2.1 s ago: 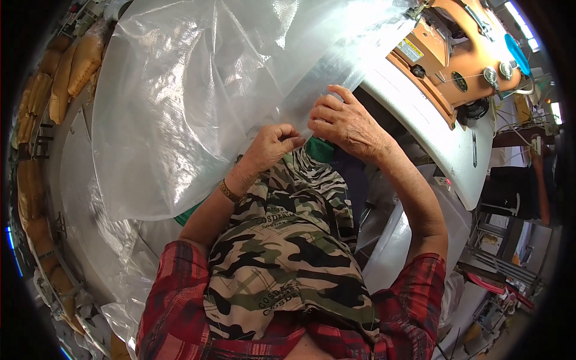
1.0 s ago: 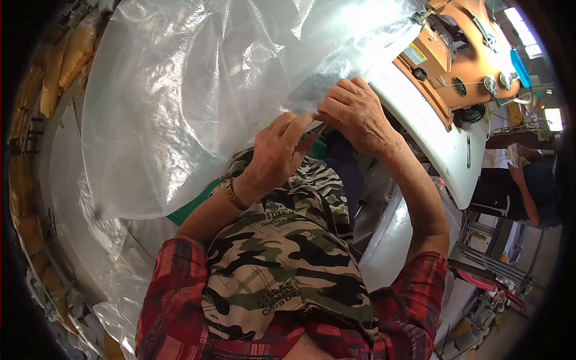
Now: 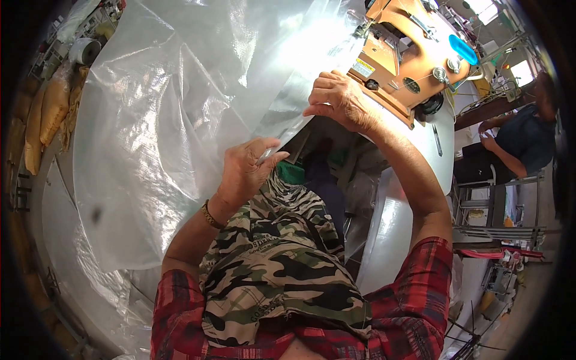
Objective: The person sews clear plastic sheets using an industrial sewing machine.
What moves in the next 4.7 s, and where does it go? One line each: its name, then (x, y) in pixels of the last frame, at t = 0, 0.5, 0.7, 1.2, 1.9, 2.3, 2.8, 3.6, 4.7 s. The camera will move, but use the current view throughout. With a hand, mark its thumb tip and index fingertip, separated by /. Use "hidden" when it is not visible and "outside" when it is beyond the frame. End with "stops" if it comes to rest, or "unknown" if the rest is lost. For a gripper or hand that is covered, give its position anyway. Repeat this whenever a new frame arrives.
large clear plastic sheet: (198, 108) (213, 81) (217, 77) (223, 66) (234, 59) (234, 59) (235, 53) (246, 39) (221, 54)
left hand: (278, 153)/(276, 143) (269, 160)/(276, 146) (271, 162)/(278, 149) (283, 168)/(291, 157) (289, 166)/(296, 157) (291, 170)/(292, 165) (291, 156)/(290, 155) (330, 85)/(331, 79) (324, 94)/(329, 86)
right hand: (308, 117)/(320, 105) (323, 93)/(333, 82) (327, 83)/(332, 68) (338, 60)/(342, 71) (341, 57)/(323, 56) (326, 60)/(314, 62) (334, 59)/(320, 68) (294, 106)/(291, 96) (353, 63)/(355, 48)

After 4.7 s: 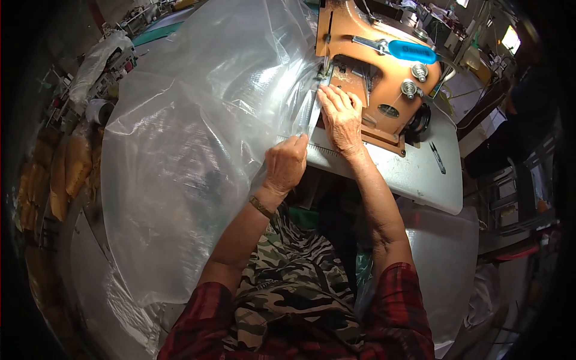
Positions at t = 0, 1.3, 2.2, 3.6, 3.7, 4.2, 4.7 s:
large clear plastic sheet: (203, 130) (206, 108) (202, 102) (181, 122) (181, 124) (182, 130) (187, 135)
black thread snips: (437, 157) (437, 157) (437, 157) (429, 163) (408, 172) (315, 67) (324, 110)
left hand: (303, 147)/(306, 138) (302, 137)/(308, 129) (303, 92)/(310, 85) (282, 96)/(279, 98) stops
right hand: (325, 108)/(322, 92) (319, 104)/(321, 96) (338, 121)/(339, 111) (433, 171)/(432, 171) (419, 171)/(415, 169) (315, 83)/(326, 76) (332, 119)/(339, 104)

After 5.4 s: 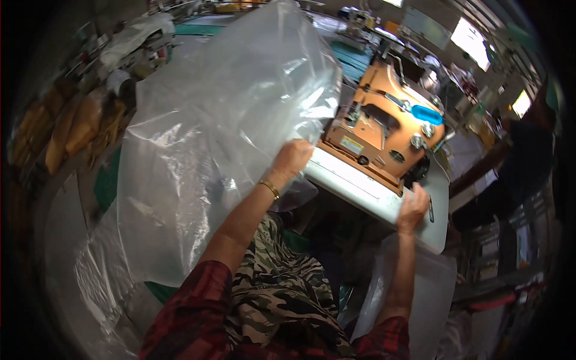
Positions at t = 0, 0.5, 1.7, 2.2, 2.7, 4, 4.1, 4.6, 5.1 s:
large clear plastic sheet: (216, 135) (188, 164) (155, 181) hidden hidden hidden hidden hidden hidden
left hand: (314, 151)/(309, 151) (191, 268)/(175, 250) (125, 216)/(134, 200) unknown
right hand: (407, 194)/(416, 187) (274, 129)/(282, 97) (220, 224)/(210, 207) (289, 162)/(287, 161) (302, 184)/(305, 187) unknown

